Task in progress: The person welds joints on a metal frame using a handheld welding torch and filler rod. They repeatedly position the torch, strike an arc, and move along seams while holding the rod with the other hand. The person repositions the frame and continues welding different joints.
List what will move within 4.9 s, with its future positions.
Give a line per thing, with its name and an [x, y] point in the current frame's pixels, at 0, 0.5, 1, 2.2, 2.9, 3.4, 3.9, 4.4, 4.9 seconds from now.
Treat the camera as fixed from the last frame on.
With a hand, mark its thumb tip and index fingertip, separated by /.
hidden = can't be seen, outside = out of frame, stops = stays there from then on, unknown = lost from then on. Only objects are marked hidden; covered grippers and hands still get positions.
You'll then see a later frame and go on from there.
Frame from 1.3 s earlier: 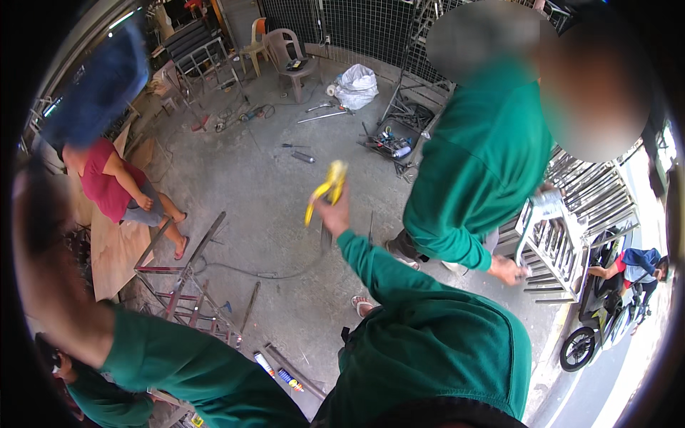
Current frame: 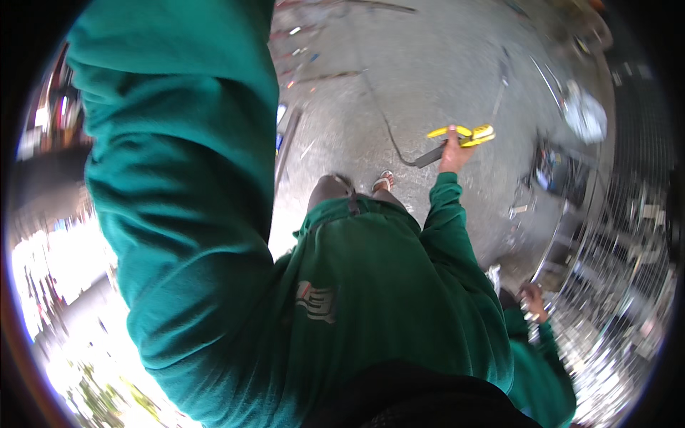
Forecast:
yellow welding electrode holder: [461, 139] [451, 116] [479, 93] outside outside hidden hidden hidden hidden
right hand: [447, 126]/[465, 129] [432, 111]/[452, 101] [467, 81]/[483, 79] unknown

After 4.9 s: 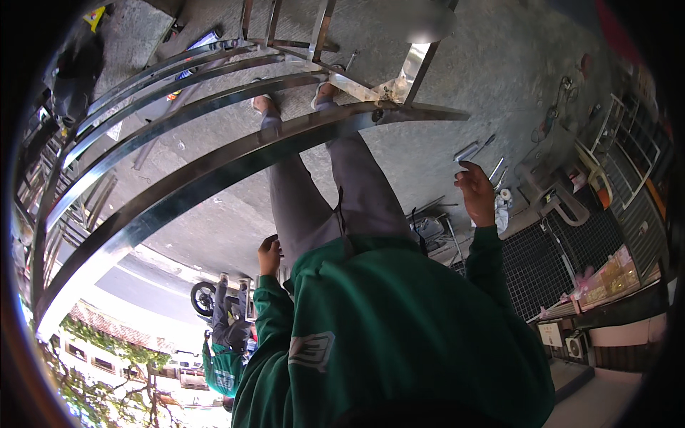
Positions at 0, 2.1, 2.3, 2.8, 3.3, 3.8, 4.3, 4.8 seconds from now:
stainless steel chair frame: [294, 77] [294, 77] [294, 77] [294, 77] [294, 77] [221, 72] [240, 36] [277, 128]
left hand: [276, 241]/[279, 237] [378, 225]/[375, 218] [389, 222]/[387, 215] [371, 212]/[370, 207] [321, 198]/[314, 190] [156, 130]/[152, 117] [140, 73]/[146, 63] [149, 129]/[161, 120]
right hand: [459, 175]/[462, 163] [455, 66]/[398, 76] [454, 72]/[401, 80] [456, 97]/[441, 88] [511, 129]/[504, 96] [81, 239]/[46, 174] [109, 175]/[122, 147] [247, 299]/[261, 286]

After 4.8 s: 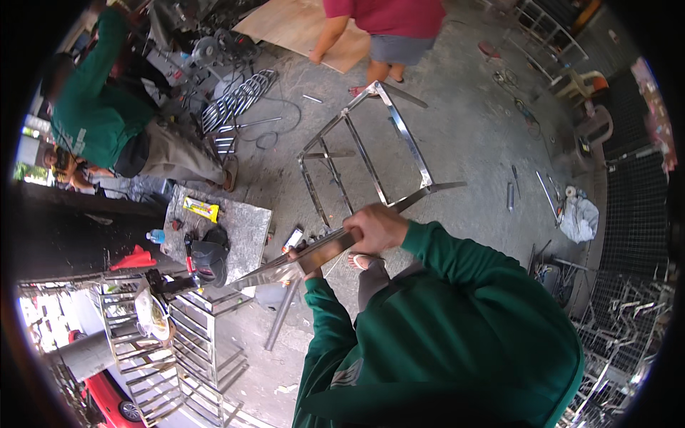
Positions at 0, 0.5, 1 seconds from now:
stainless steel chair frame: [351, 209] [408, 201] [431, 200]
left hand: [288, 249]/[293, 247] [360, 228]/[362, 226] [411, 216]/[412, 220]
right hand: [354, 245]/[359, 236] [463, 230]/[467, 223] [496, 232]/[499, 233]

